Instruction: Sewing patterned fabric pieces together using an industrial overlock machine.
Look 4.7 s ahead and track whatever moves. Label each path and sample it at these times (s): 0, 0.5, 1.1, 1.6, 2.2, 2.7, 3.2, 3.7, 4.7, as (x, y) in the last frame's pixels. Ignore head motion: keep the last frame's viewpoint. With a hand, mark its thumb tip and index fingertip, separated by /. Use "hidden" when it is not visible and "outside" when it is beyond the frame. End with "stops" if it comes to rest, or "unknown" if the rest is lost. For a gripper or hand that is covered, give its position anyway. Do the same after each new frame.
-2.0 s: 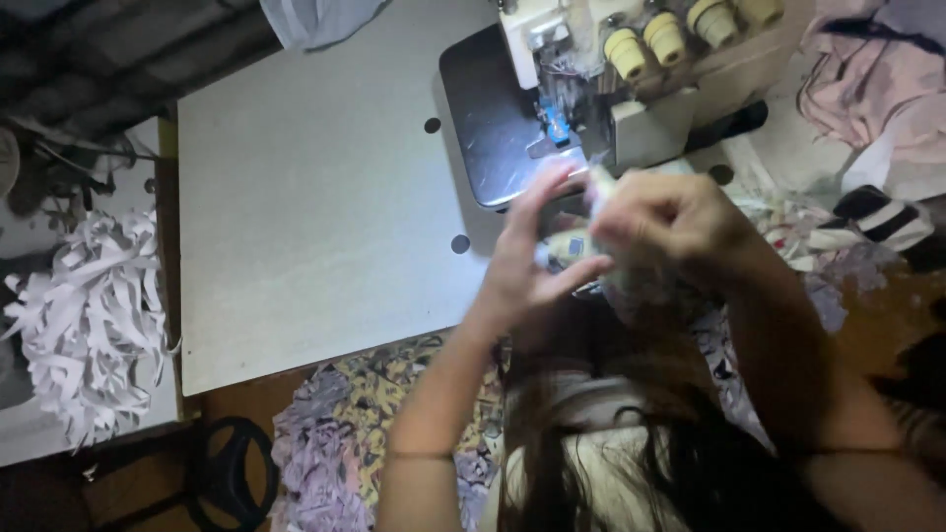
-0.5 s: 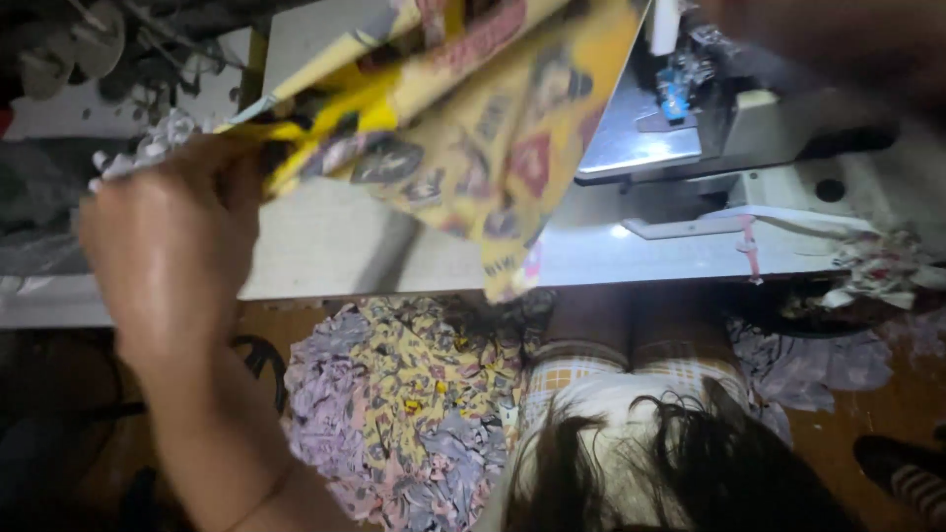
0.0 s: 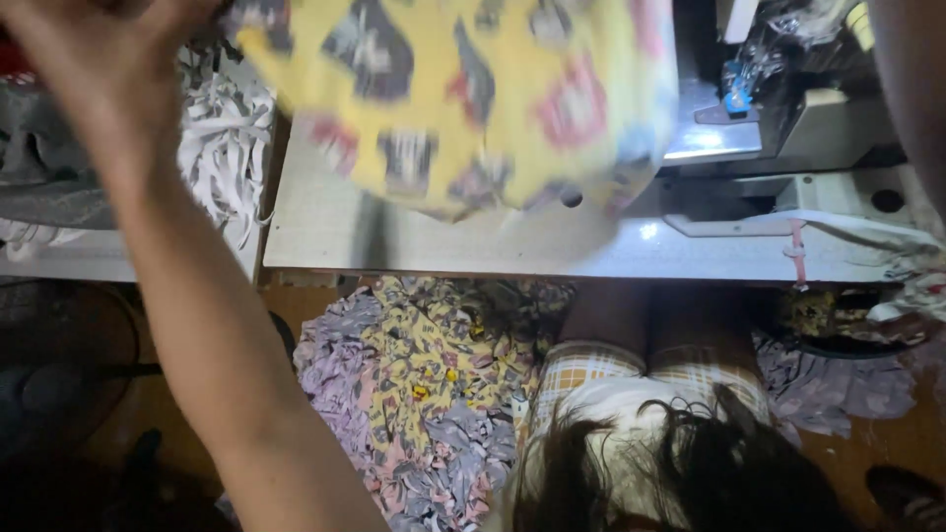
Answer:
yellow cartoon-print fabric garment: (466, 96) (504, 203) (513, 228) (587, 213) (699, 226) (695, 197) (688, 170) (670, 178) (626, 146)
left hand: (169, 33)/outside (341, 244)/(379, 220) (445, 122)/(457, 112) (558, 81)/(541, 77) (736, 160)/(738, 110) (721, 102)/(710, 49) (705, 25)/outside (700, 22)/outside (526, 158)/(545, 139)

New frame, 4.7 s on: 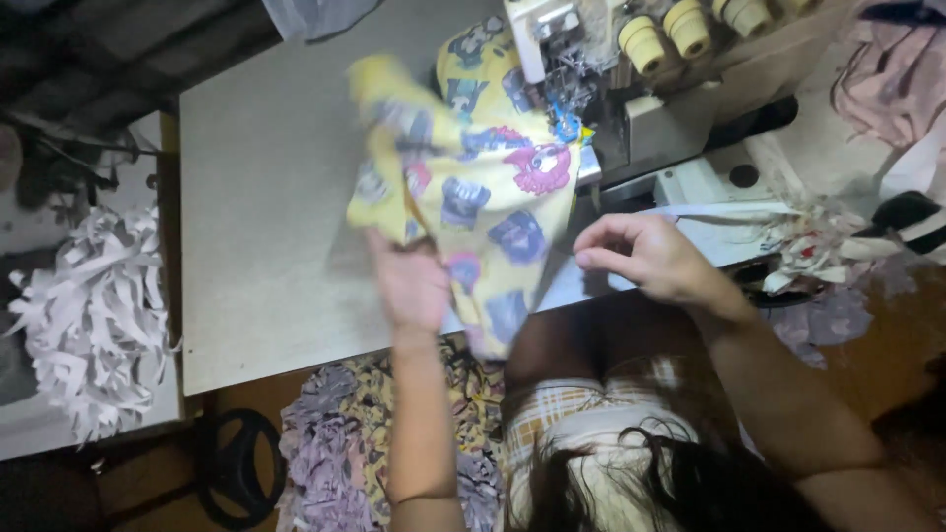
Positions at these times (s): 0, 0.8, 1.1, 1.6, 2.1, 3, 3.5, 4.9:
yellow cartoon-print fabric garment: (480, 185) (534, 201) (524, 183) (528, 175) (493, 102) (608, 212) (564, 228) (564, 228)
white elastic strip: hidden hidden hidden hidden hidden hidden (322, 270) (583, 241)
left hand: (389, 222)/(406, 196) (517, 296)/(483, 278) (513, 250)/(458, 222) (511, 242)/(521, 211) (513, 130)/(461, 116) (151, 385)/(148, 386) (341, 280)/(345, 259) (587, 213)/(578, 197)
right hand: (582, 257)/(575, 242) (618, 286)/(623, 286) (577, 269)/(584, 260) (590, 276)/(598, 285) (578, 165)/(583, 202) (679, 225)/(682, 208) (557, 260)/(542, 229) (599, 207)/(594, 202)

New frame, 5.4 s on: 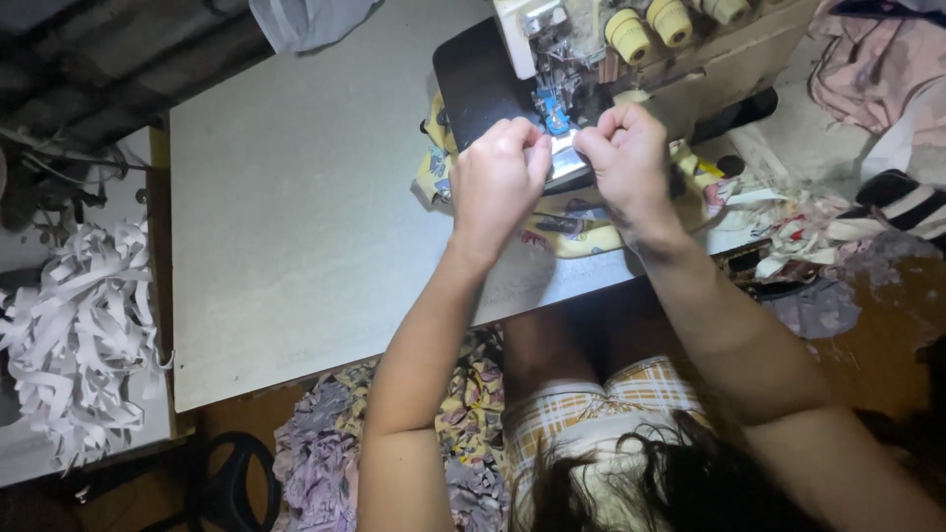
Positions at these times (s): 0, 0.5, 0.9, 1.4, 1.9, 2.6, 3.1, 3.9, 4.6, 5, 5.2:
yellow cartoon-print fabric garment: (569, 222) (569, 222) (569, 222) (587, 282) (439, 307) (443, 286) (444, 284) (562, 230) (535, 236) (519, 221) (521, 226)
white elastic strip: (563, 152) (507, 113) (621, 138) (756, 159) (496, 368) (599, 242) (529, 228) (699, 204) (565, 159) (527, 178) (530, 182)
left hand: (544, 137)/(536, 148) (494, 121)/(492, 132) (585, 307)/(593, 302) (491, 248)/(481, 251) (387, 317)/(402, 280) (445, 216)/(456, 198) (387, 209)/(391, 209) (569, 169)/(567, 164) (531, 128)/(526, 133) (511, 91)/(504, 82) (496, 94)/(494, 129)
right hand: (580, 133)/(593, 132) (580, 140)/(585, 182) (641, 175)/(639, 180) (675, 335)/(667, 353) (518, 348)/(522, 327) (598, 268)/(586, 272) (526, 269)/(528, 247) (669, 209)/(670, 183) (590, 172)/(594, 176) (564, 151)/(587, 157) (575, 155)/(594, 156)

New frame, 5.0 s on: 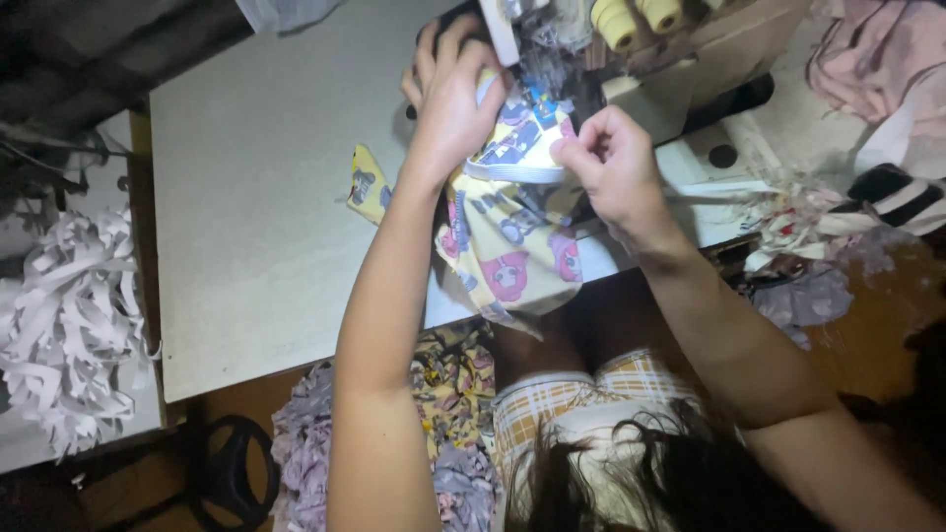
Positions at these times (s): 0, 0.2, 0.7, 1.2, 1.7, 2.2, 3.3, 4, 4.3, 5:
yellow cartoon-print fabric garment: (510, 214) (511, 219) (525, 243) (503, 216) (457, 216) (477, 204) (485, 184) (468, 147) (522, 221) (526, 221)
white elastic strip: (517, 170) (519, 175) (558, 154) (558, 154) (551, 149) (513, 206) (521, 169) (529, 131) (572, 185) (496, 199)
left hand: (502, 77)/(495, 67) (485, 82)/(483, 118) (459, 228)/(443, 222) (397, 257)/(389, 215) (372, 267)/(362, 252) (530, 276)/(519, 265) (467, 208)/(451, 195) (400, 106)/(400, 116) (503, 174)/(550, 144) (495, 286)/(475, 289)
right hand: (556, 142)/(580, 148) (567, 146)/(587, 148) (584, 231)/(535, 266) (677, 261)/(688, 243) (560, 199)/(590, 172) (555, 263)/(517, 238) (570, 224)/(557, 221) (568, 201)/(555, 197) (599, 239)/(579, 229) (586, 277)/(570, 235)

